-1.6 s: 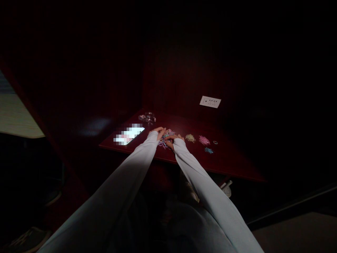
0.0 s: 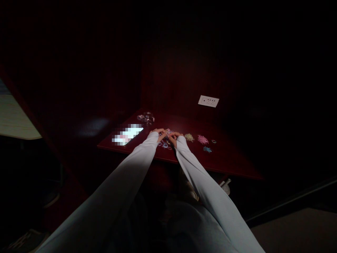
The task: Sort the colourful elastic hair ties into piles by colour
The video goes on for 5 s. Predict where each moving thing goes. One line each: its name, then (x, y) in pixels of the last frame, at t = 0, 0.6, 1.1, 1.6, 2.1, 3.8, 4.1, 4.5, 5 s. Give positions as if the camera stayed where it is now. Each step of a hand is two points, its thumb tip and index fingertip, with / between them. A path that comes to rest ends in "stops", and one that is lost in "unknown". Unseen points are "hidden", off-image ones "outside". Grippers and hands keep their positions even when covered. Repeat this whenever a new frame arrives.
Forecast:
blue hair tie: (167, 136) (167, 135) (167, 135) (196, 138) (209, 149) (209, 146) hidden hidden hidden
left hand: (167, 134)/(165, 136) (167, 133)/(165, 135) (169, 131)/(165, 136) (167, 132)/(165, 135) (167, 132)/(165, 136) (165, 128)/(164, 133) stops
right hand: (166, 132)/(167, 137) (166, 132)/(167, 137) (166, 133)/(167, 137) (198, 140)/(196, 142) (209, 147)/(210, 149) (210, 146)/(207, 145) (174, 142)/(173, 140) (165, 142)/(166, 141) (166, 141)/(167, 143)

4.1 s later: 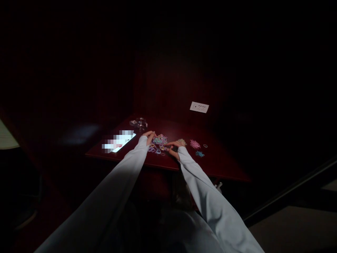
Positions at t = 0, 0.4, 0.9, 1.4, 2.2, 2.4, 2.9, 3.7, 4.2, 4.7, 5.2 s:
right hand: (166, 148)/(166, 145) (158, 147)/(158, 147) (159, 147)/(159, 148) (160, 145)/(161, 148) (161, 149)/(161, 148) (162, 148)/(161, 148) (159, 149)/(160, 150) (160, 144)/(161, 147) (160, 143)/(162, 146) stops

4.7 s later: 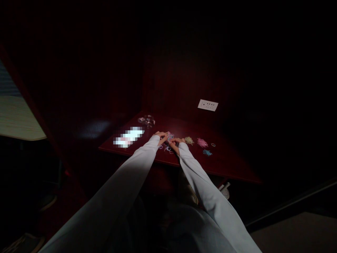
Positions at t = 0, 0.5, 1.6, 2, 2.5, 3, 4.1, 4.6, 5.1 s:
blue hair tie: (169, 142) (169, 141) (169, 140) (189, 139) (211, 151) (211, 151) hidden hidden hidden
right hand: (167, 139)/(169, 143) (168, 139)/(170, 144) (168, 140)/(169, 143) (188, 138)/(188, 141) (211, 149)/(212, 153) (211, 148)/(212, 152) (160, 146)/(160, 145) (161, 143)/(163, 143) (160, 142)/(160, 144)

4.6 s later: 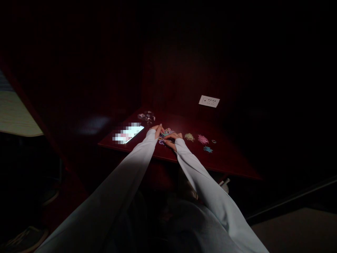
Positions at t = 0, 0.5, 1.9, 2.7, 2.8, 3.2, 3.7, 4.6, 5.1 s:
blue hair tie: hidden hidden (168, 136) (165, 139) (167, 138) (202, 139) (209, 147) hidden hidden
left hand: (162, 122)/(163, 133) (163, 122)/(163, 133) (164, 128)/(164, 135) (163, 128)/(164, 134) (163, 128)/(164, 134) (167, 138)/(168, 133) (165, 139)/(167, 135) (167, 136)/(166, 137) (168, 142)/(166, 141)
right hand: (162, 139)/(163, 139) (161, 139)/(161, 141) (168, 134)/(167, 135) (165, 139)/(165, 141) (167, 137)/(168, 139) (202, 137)/(202, 140) (209, 146)/(209, 148) (173, 136)/(173, 138) (169, 139)/(171, 141)

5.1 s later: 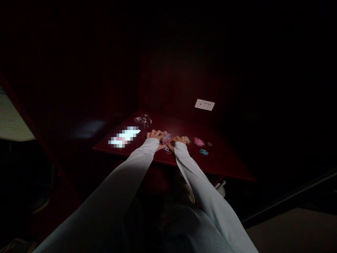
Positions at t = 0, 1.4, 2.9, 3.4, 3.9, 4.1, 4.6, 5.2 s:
left hand: (165, 146)/(163, 144) (163, 137)/(163, 139) (167, 142)/(168, 141) (166, 141)/(166, 143) (166, 138)/(166, 138) (165, 136)/(166, 135) stops
right hand: (166, 142)/(167, 144) (166, 136)/(169, 139) (165, 134)/(166, 137) (165, 134)/(166, 137) (166, 134)/(167, 137) (165, 134)/(166, 138) stops

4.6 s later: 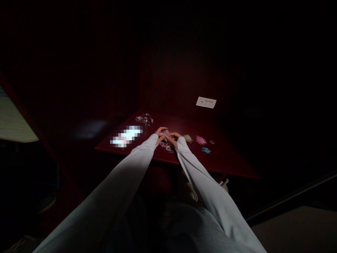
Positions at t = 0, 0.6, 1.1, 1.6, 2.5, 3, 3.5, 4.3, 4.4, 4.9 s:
blue hair tie: (166, 136) (167, 137) (198, 138) (206, 146) hidden hidden hidden hidden hidden hidden
left hand: (168, 134)/(168, 130) (168, 134)/(168, 131) (162, 132)/(164, 131) (158, 133)/(161, 132) (153, 135)/(159, 132) (157, 133)/(159, 134) (158, 131)/(158, 134) (160, 134)/(159, 136) (159, 134)/(159, 136) (160, 130)/(160, 133)
right hand: (164, 135)/(167, 137) (165, 134)/(167, 138) (202, 136)/(201, 140) (205, 144)/(207, 148) (200, 139)/(199, 141) (168, 135)/(166, 133) (168, 137)/(166, 135) (168, 136)/(166, 137) (169, 136)/(166, 137) (168, 136)/(165, 134)

